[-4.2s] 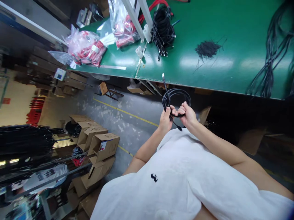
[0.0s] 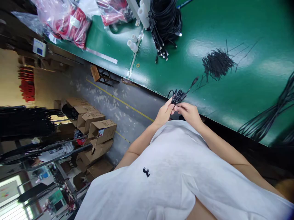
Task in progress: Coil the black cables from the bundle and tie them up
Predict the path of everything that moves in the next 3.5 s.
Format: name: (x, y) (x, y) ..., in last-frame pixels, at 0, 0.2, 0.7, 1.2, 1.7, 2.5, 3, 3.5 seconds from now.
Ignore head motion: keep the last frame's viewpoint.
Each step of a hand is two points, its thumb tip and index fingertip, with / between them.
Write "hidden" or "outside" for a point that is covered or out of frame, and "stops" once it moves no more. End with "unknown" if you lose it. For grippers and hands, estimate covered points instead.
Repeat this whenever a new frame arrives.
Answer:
black USB cable: (177, 98) (173, 106) (167, 125) (173, 110) (168, 98) (176, 92) (170, 92) (176, 90)
black twist tie: (177, 106) hidden hidden hidden hidden hidden (178, 97) (176, 104)
left hand: (175, 103)/(178, 96) (173, 111)/(176, 101) (176, 118)/(174, 118) (178, 114)/(180, 106) (173, 104)/(173, 98) (181, 98)/(181, 94) (178, 96)/(177, 93) (168, 92)/(171, 91)
right hand: (177, 107)/(175, 109) (177, 111)/(176, 112) (173, 121)/(171, 118) (176, 114)/(176, 113) (175, 102)/(175, 102) (179, 94)/(179, 95) (178, 97)/(181, 102) (177, 102)/(182, 107)

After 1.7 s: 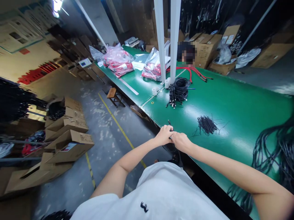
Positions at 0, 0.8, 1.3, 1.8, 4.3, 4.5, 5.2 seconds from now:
black USB cable: (171, 133) (178, 132) (175, 129) (181, 129) (164, 108) (166, 110) (166, 99)
stack of coiled black cables: (179, 90) (179, 90) (179, 90) (179, 90) hidden (190, 95) (188, 90)
blue pen: (192, 89) (192, 89) (192, 89) (192, 89) hidden (203, 99) (198, 78)
left hand: (173, 140)/(174, 135) (180, 138)/(180, 135) (179, 135)/(178, 133) (173, 129)/(176, 129) (161, 107)/(161, 106) (162, 111)/(161, 109) (179, 90)/(175, 90)
right hand: (176, 139)/(174, 139) (179, 134)/(178, 135) (178, 136)/(180, 141) (179, 139)/(181, 146) unknown

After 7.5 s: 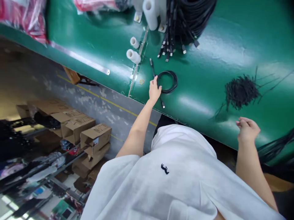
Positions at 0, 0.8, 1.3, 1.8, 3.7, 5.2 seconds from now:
black USB cable: (167, 82) (170, 91) (168, 88) stops
black USB cable: hidden hidden (264, 129) (260, 137) outside (181, 150)
left hand: (160, 86)/(157, 76) (170, 99)/(170, 89) (181, 135)/(182, 130) (180, 159)/(183, 155) outside (173, 179)/(171, 171)
right hand: (241, 121)/(240, 120) (221, 146)/(219, 146) (228, 147)/(227, 146) (232, 153)/(236, 151) unknown

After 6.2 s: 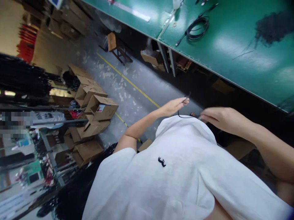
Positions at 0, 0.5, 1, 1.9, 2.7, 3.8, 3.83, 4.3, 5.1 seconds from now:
black USB cable: (185, 110) (191, 106) (162, 92) (169, 95) (191, 112) (183, 97) (184, 96) (183, 96) (200, 114)
left hand: (183, 102)/(187, 102) (191, 108)/(193, 113) (150, 77)/(163, 82) (157, 80)/(163, 83) (188, 117)/(186, 121) (176, 90)/(184, 90) (179, 90)/(186, 91) (192, 91)/(193, 96) (194, 104)/(198, 109)

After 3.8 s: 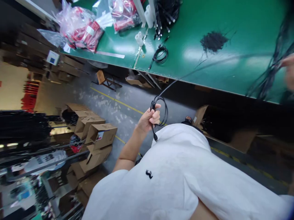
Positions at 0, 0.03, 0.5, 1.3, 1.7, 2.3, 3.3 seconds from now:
black USB cable: (159, 110) (160, 110) (159, 110) (178, 120) (146, 112) (177, 119) (162, 117)
left hand: (153, 106)/(158, 105) (155, 106)/(159, 106) (164, 104)/(167, 108) (172, 113)/(174, 117) (144, 106)/(144, 98) (173, 113)/(177, 117) (152, 109)/(158, 111)

